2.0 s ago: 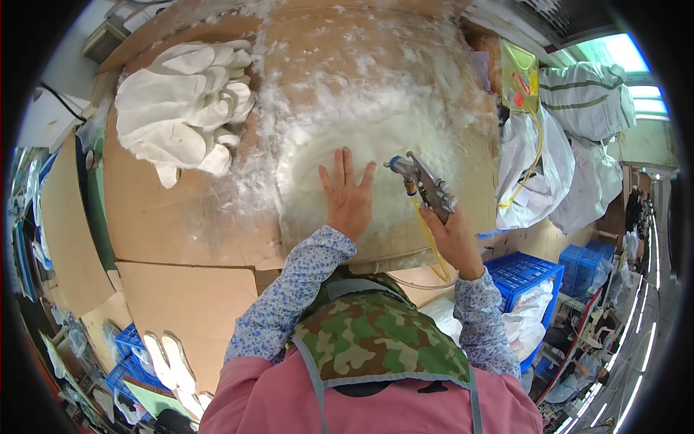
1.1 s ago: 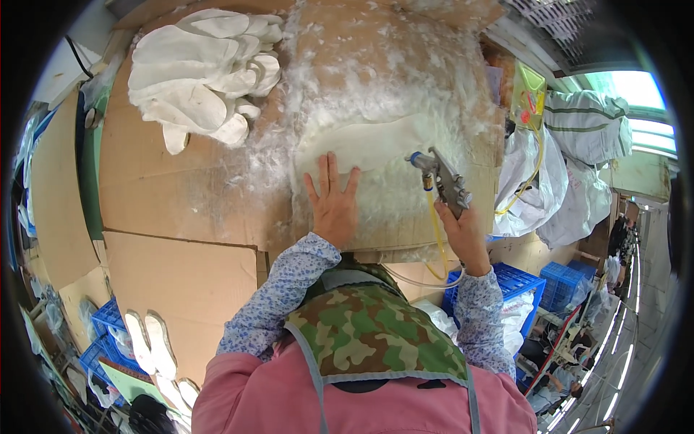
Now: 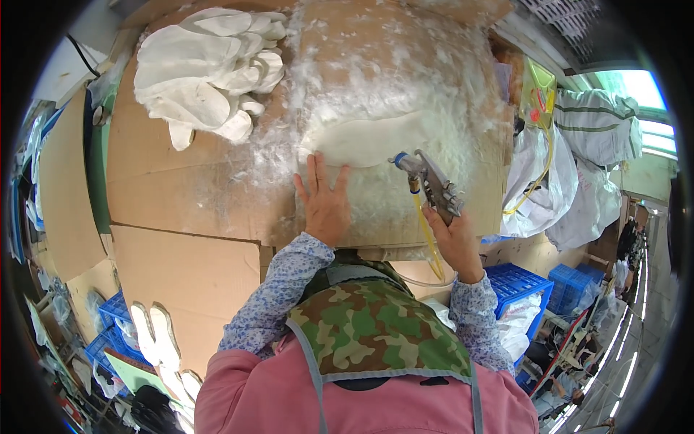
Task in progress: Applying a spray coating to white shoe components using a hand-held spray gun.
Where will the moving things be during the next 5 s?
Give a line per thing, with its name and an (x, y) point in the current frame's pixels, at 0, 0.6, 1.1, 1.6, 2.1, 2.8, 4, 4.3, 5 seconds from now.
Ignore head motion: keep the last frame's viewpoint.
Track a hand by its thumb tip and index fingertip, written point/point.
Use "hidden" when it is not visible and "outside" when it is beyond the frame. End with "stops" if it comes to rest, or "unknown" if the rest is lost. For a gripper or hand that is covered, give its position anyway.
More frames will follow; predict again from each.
metal spray gun: (430, 181) (456, 179) (486, 176) (478, 174) (417, 158) (385, 187) (473, 225) (394, 232) (409, 226)
white insole: (369, 140) (377, 138) (379, 135) (236, 239) (191, 329) (191, 343) stops
white insole: (165, 337) (165, 337) (165, 337) (165, 337) (165, 337) (174, 330) (363, 172) (356, 179) (361, 181)
left hand: (339, 194)/(345, 166) (318, 169)/(309, 154) (315, 150)/(313, 134) (206, 257)/(199, 235) (201, 354)/(190, 350) (184, 363)/(182, 368) (307, 190)/(295, 179) (300, 200)/(288, 188) (308, 203)/(298, 185)
right hand: (427, 209)/(433, 200) (448, 207)/(448, 195) (480, 197)/(473, 190) (471, 187)/(463, 180) (419, 184)/(411, 182) (390, 213)/(390, 208) (461, 248)/(459, 236) (402, 257)/(401, 238) (411, 253)/(416, 236)

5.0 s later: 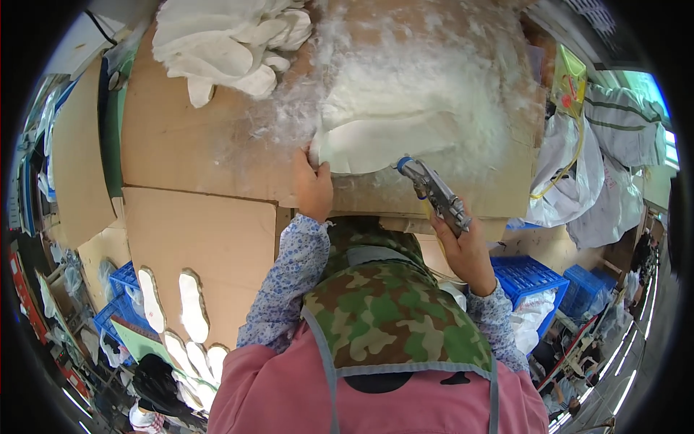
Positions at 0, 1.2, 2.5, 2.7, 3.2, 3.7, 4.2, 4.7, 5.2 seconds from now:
metal spray gun: (434, 192) (493, 187) (412, 203) (439, 195) (494, 162) (425, 134) (378, 138) (349, 145) (344, 150)
white insole: (385, 142) (389, 142) (387, 143) (389, 142) (302, 173) (220, 292) (181, 250) (174, 295) (173, 313)
left hand: (327, 164)/(317, 145) (406, 174)/(423, 151) (326, 167)/(319, 149) (326, 160)/(319, 148) (273, 199)/(266, 178) (231, 311)/(224, 303) (164, 267)/(160, 251) (189, 313)/(182, 310) (190, 328)/(183, 329)
right hand: (434, 222)/(440, 204) (485, 212)/(491, 203) (418, 235)/(423, 218) (439, 222)/(445, 203) (490, 192)/(484, 177) (435, 171)/(432, 165) (387, 169)/(389, 159) (355, 171)/(359, 161) (351, 174)/(355, 167)

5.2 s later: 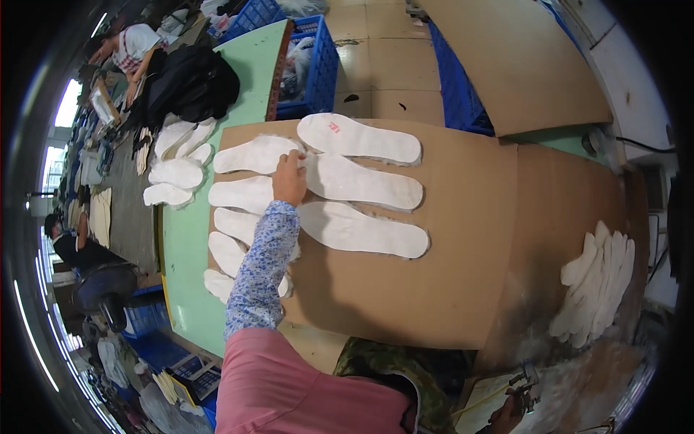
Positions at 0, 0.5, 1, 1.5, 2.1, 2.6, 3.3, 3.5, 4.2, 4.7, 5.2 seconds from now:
metal spray gun: (524, 391) (522, 395) (515, 399) (486, 432) outside outside (516, 414) (517, 414) outside outside outside
white insole: (361, 182) (365, 185) (377, 170) stops
white insole: hidden hidden hidden (595, 269) (618, 294) (525, 387) (518, 383) (520, 386) (524, 393) (513, 377) (511, 378)
left hand: (302, 169)/(300, 157) (300, 165)/(304, 163) (279, 124)/(281, 112) (579, 256)/(593, 258) (612, 282)/(618, 284) (495, 414)/(507, 414) (541, 344)/(543, 343) (543, 347)/(547, 346) (519, 375)/(531, 381) (496, 403)/(509, 409) (492, 405)/(506, 406)
right hand: (512, 397)/(511, 394) (506, 404)/(505, 398) (499, 411)/(499, 406) (470, 433)/(481, 429) outside outside (505, 420)/(507, 418) (506, 418)/(508, 415) outside outside outside

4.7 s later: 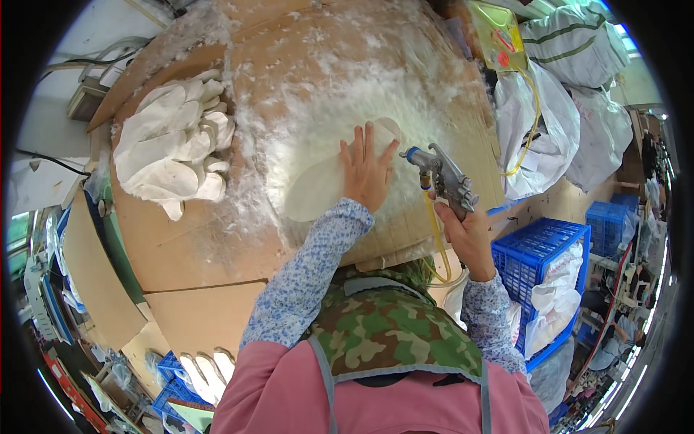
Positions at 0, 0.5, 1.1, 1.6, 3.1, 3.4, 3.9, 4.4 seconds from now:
metal spray gun: (445, 177) (437, 170) (440, 176) (402, 202) (438, 190) (437, 188) (420, 191) (465, 163)
white insole: (336, 174) (337, 174) (338, 174) (336, 169) (334, 177) (333, 177) (333, 179) (220, 356)
left hand: (388, 169)/(393, 141) (390, 177)/(390, 150) (379, 185)/(383, 158) (333, 218)/(337, 192) (317, 239)/(316, 213) (313, 235)/(314, 212) (296, 203)/(288, 190) (233, 284)/(225, 261)
right hand: (440, 204)/(437, 191) (437, 195)/(441, 180) (441, 201)/(448, 185) (409, 228)/(414, 214) (437, 217)/(442, 201) (435, 215)/(442, 202) (420, 222)/(419, 208) (467, 186)/(459, 181)

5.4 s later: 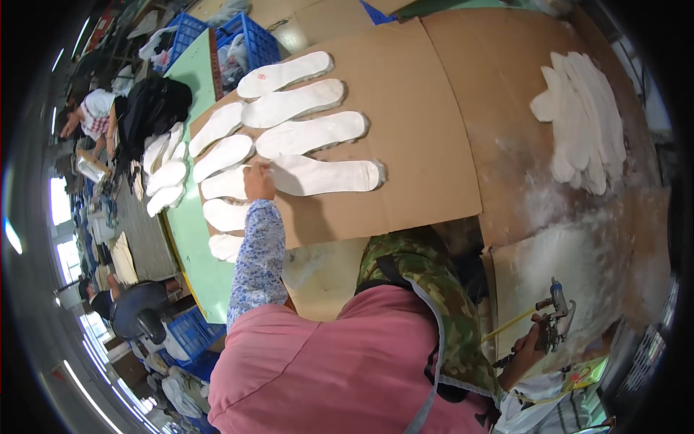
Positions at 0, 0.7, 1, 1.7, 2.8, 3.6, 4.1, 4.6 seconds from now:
metal spray gun: (556, 317) (533, 326) (526, 336) (511, 337) (525, 323) (533, 323) (536, 296) (531, 265)
white insole: (324, 176) (366, 161) stops
white insole: hidden hidden (575, 80) (578, 85) (565, 273) (551, 253) (558, 256) (558, 248)
left hand: (263, 170)/(263, 167) (497, 118)/(511, 113) (537, 50)/(541, 44) (573, 40)/(574, 28) (529, 234)/(542, 237) (524, 275)/(538, 282) (514, 242)/(532, 248) (498, 217)/(521, 219)
right hand: (536, 325)/(543, 316) (518, 331)/(523, 326) (512, 339)/(515, 335) (495, 337)/(502, 336) (513, 329)/(518, 326) (521, 329)/(524, 331) (524, 306)/(530, 306) (520, 278)/(528, 275)

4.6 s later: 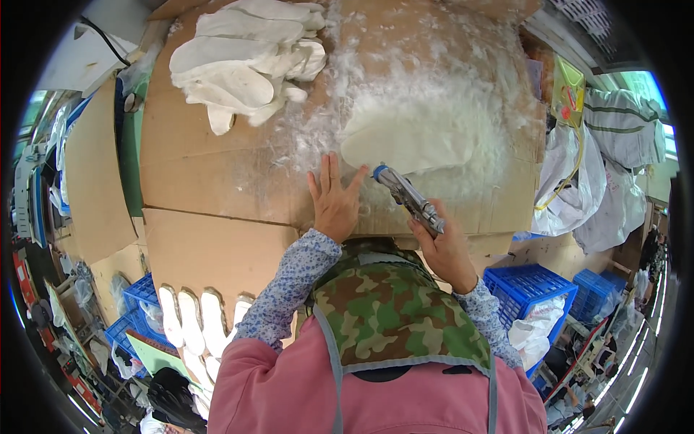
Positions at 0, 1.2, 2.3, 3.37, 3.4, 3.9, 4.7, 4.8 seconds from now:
metal spray gun: (409, 197) (427, 212) (495, 204) (445, 230) (439, 230) (448, 222) (508, 200) (497, 188)
white insole: (407, 144) (409, 147) (419, 152) (412, 151) (412, 151) (411, 151) (285, 207) (257, 233)
left hand: (351, 195)/(362, 167) (336, 152)/(335, 143) (348, 149)/(343, 146) (345, 150)/(339, 146) (345, 150)/(340, 146) (345, 149)/(340, 145) (253, 208)/(247, 194) (230, 232)/(224, 220)
right hand: (415, 223)/(419, 206) (427, 237)/(434, 219) (485, 225)/(490, 217) (445, 256)/(453, 240) (438, 257)/(446, 240) (447, 249)/(453, 233) (499, 226)/(498, 211) (489, 216)/(488, 202)

